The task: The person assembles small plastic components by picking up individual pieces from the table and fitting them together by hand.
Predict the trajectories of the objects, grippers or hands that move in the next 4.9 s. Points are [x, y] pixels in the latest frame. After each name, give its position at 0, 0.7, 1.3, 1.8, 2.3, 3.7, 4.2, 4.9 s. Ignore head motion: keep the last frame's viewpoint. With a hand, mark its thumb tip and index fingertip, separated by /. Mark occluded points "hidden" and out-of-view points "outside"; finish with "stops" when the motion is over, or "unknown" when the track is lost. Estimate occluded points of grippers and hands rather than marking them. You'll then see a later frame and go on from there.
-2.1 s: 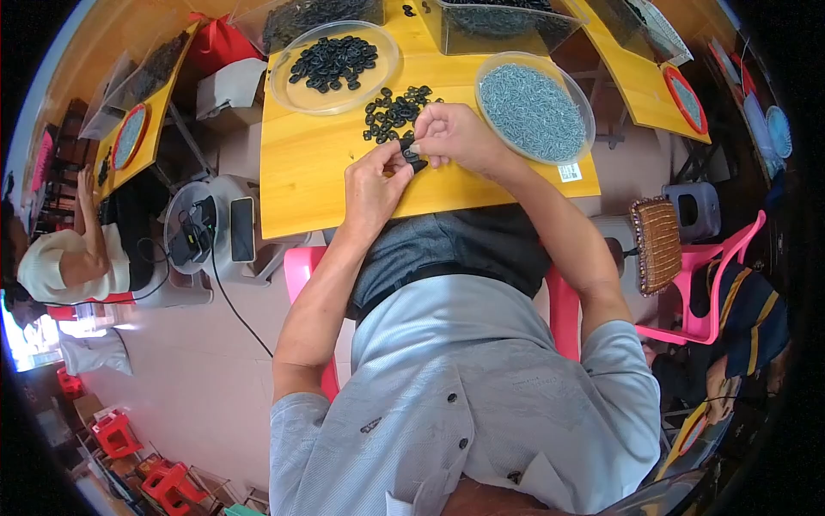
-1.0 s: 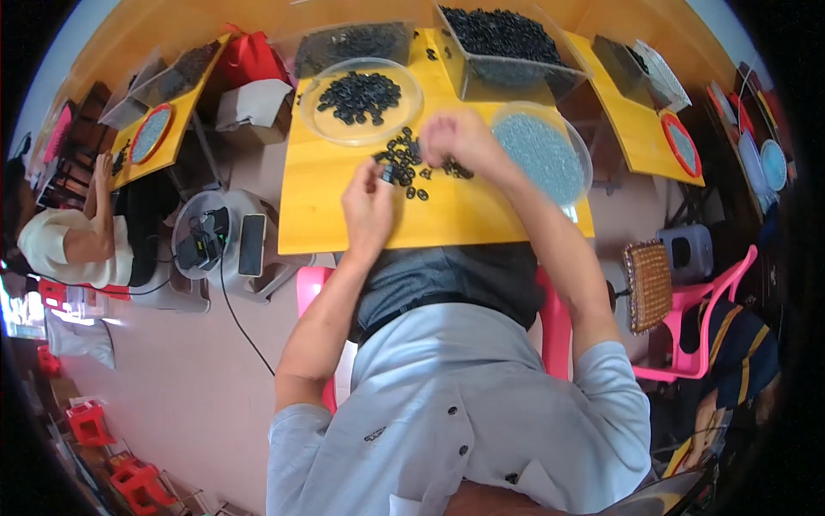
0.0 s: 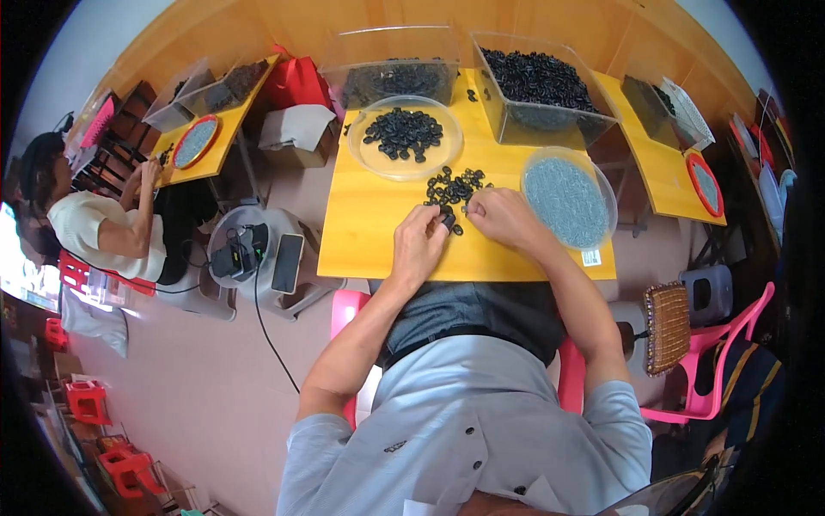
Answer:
small metal spring: hidden hidden hidden hidden hidden hidden [494, 199] [462, 220]
left hand: [445, 224]/[441, 213] [333, 129]/[339, 126] [330, 105]/[331, 100] [439, 212]/[441, 203] [443, 216]/[444, 213] [443, 225]/[446, 213] [451, 226]/[454, 216] [454, 227]/[454, 216]
right hand: [477, 211]/[481, 213] [474, 206]/[468, 199] [477, 208]/[473, 204] [469, 215]/[469, 210] [462, 225]/[462, 216] [550, 185]/[548, 182] [502, 203]/[500, 202] [475, 221]/[470, 216]

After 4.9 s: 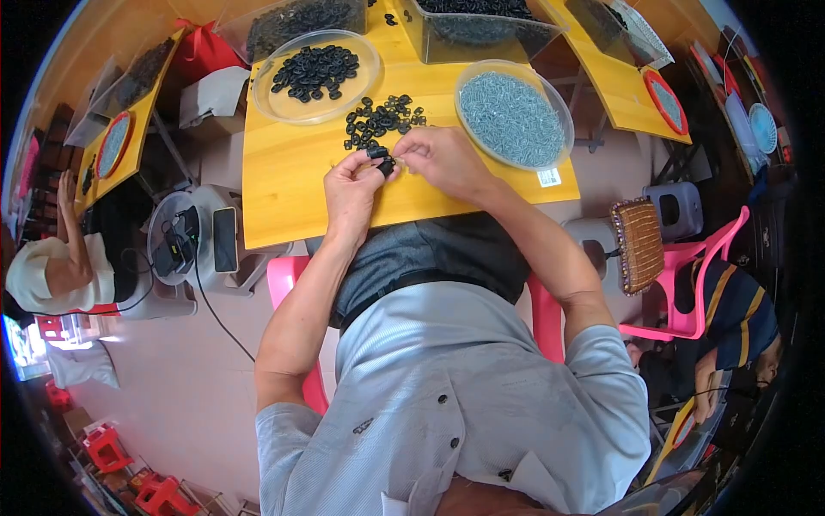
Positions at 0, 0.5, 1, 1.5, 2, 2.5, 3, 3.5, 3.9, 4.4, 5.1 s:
black oval plastic shell: [384, 159] [386, 161] [383, 157] [372, 153] [354, 148] [374, 155] [365, 156] [377, 157] stops
small black plastic insert: hidden hidden hidden hidden [391, 161] [400, 158] [384, 164] [399, 146] [397, 152] [393, 157] [391, 158]
left hand: [386, 165]/[384, 154] [388, 168]/[388, 156] [384, 164]/[383, 153] [378, 159]/[376, 148] [354, 153]/[352, 141] [374, 161]/[375, 149] [366, 161]/[364, 149] [377, 163]/[377, 151] [381, 162]/[380, 154] stops
right hand: [408, 155]/[402, 151] [403, 156]/[402, 156] [406, 154]/[402, 151] [406, 149]/[402, 149] [395, 165]/[394, 155] [402, 163]/[406, 152] [392, 166]/[396, 161] [406, 147]/[397, 141] [405, 150]/[398, 145] [402, 154]/[396, 150] [399, 154]/[393, 152]

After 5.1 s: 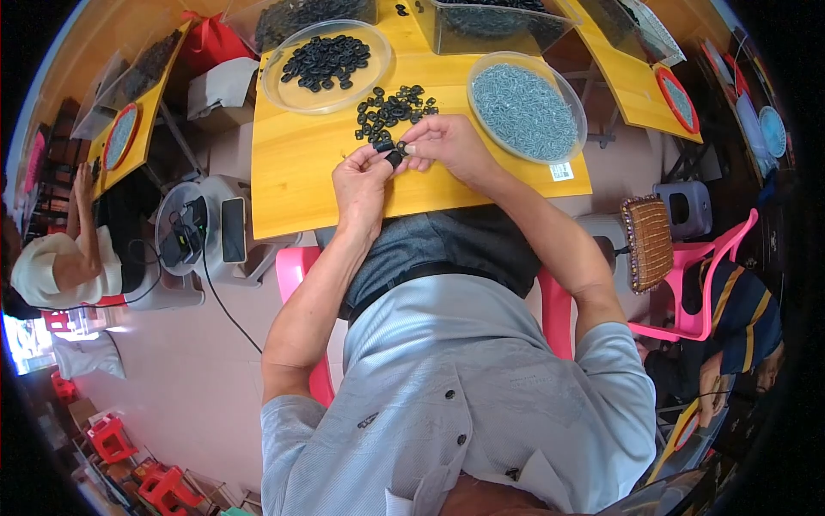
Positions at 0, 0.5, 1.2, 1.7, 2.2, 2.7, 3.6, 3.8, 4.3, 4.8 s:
black oval plastic shell: [392, 152] [407, 154] [408, 161] [409, 162] [413, 161] hidden hidden hidden hidden hidden
small black plastic insert: [402, 148] [411, 153] [411, 160] [411, 161] [415, 160] hidden hidden hidden hidden hidden
black oval plastic shell: hidden hidden hidden hidden hidden hidden hidden hidden [414, 139] [391, 144]
left hand: [395, 157]/[394, 145] [402, 163]/[399, 146] [402, 173]/[399, 158] [403, 174]/[396, 165] [407, 176]/[400, 162] [336, 136]/[330, 124] [398, 173]/[400, 156] [395, 169]/[396, 156] [381, 159]/[380, 146] [387, 152]/[389, 143]
right hand: [411, 144]/[405, 142] [421, 148]/[418, 140] [414, 157]/[419, 150] [415, 160]/[418, 153] [420, 158]/[420, 151] [383, 118]/[379, 114] [448, 120]/[442, 116] [432, 129]/[422, 120] [423, 137]/[426, 134] [411, 143]/[406, 137]

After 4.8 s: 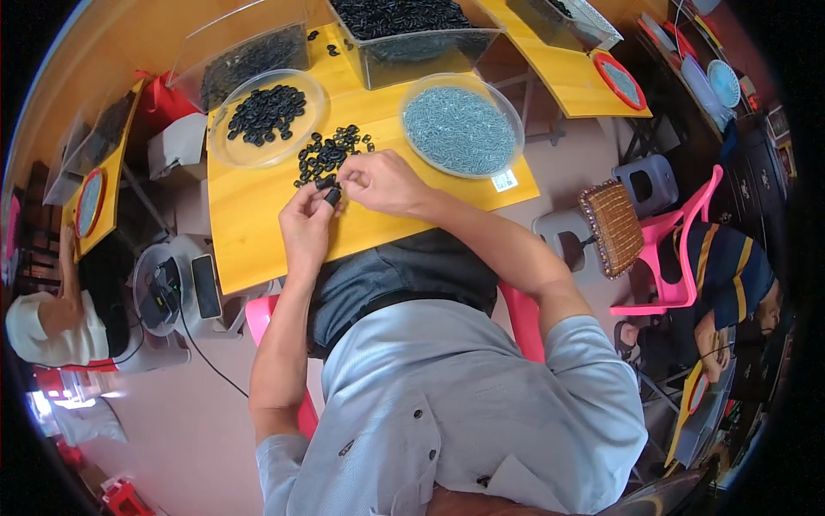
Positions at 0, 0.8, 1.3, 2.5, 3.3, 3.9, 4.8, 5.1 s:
black oval plastic shell: [335, 186] [331, 190] [330, 190] [331, 190] [318, 184] stops
left hand: [332, 194]/[333, 185] [330, 193]/[330, 182] [330, 198]/[335, 190] [330, 196]/[336, 189] [318, 188]/[318, 178] stops
right hand: [352, 182]/[348, 177] [345, 185]/[342, 183] [456, 121]/[454, 120] [403, 138]/[403, 136] [358, 179]/[356, 173] [363, 174]/[365, 174] [397, 137]/[395, 134] [462, 125]/[462, 119]

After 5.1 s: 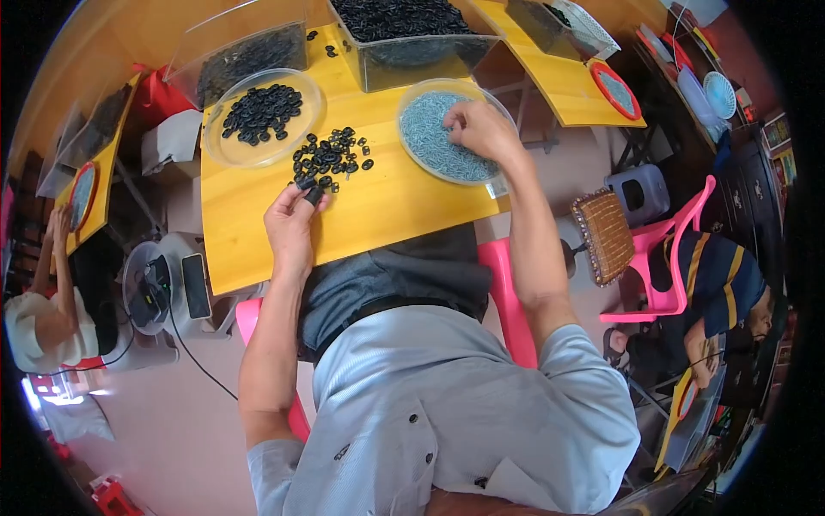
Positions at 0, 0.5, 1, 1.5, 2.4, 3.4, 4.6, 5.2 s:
black oval plastic shell: [312, 188] [313, 188] [332, 193] [335, 193] [331, 192] [291, 184] [334, 194] [332, 193]
small metal spring: hidden hidden [368, 158] [346, 192] hidden hidden hidden hidden
left hand: [312, 193]/[314, 184] [313, 194]/[315, 184] [330, 200]/[334, 190] [335, 202]/[336, 189] [332, 197]/[332, 189] [294, 189]/[290, 178] [333, 200]/[335, 190] [334, 199]/[333, 189]
right hand: [458, 130]/[457, 125] [453, 126]/[453, 126] [379, 159]/[376, 154] [358, 188]/[358, 185] [362, 174]/[359, 169] [382, 164]/[376, 159] [365, 187]/[365, 180] [356, 187]/[353, 183]

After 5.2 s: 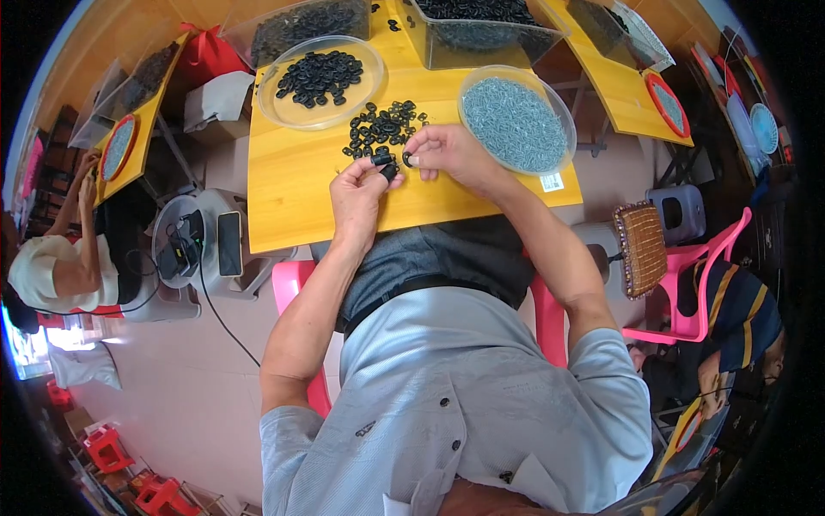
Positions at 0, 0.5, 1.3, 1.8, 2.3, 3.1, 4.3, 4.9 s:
black oval plastic shell: [387, 164] [388, 164] [389, 164] [388, 165] [388, 165] [408, 177] [408, 184] [407, 175]
small black plastic insert: [407, 159] [406, 159] [400, 163] [400, 165] [397, 164] [411, 176] [411, 181] [409, 174]
left hand: [388, 170]/[389, 160] [387, 172]/[388, 160] [390, 172]/[391, 162] [390, 172]/[394, 162] [388, 173]/[392, 164] [398, 188]/[401, 171] [404, 195]/[399, 187] [401, 188]/[396, 176]
right hand: [413, 161]/[410, 156] [411, 161]/[409, 156] [407, 163]/[405, 158] [408, 163]/[405, 160] [407, 163]/[403, 160] [417, 169]/[414, 160] [414, 182]/[416, 172] [414, 173]/[414, 168]

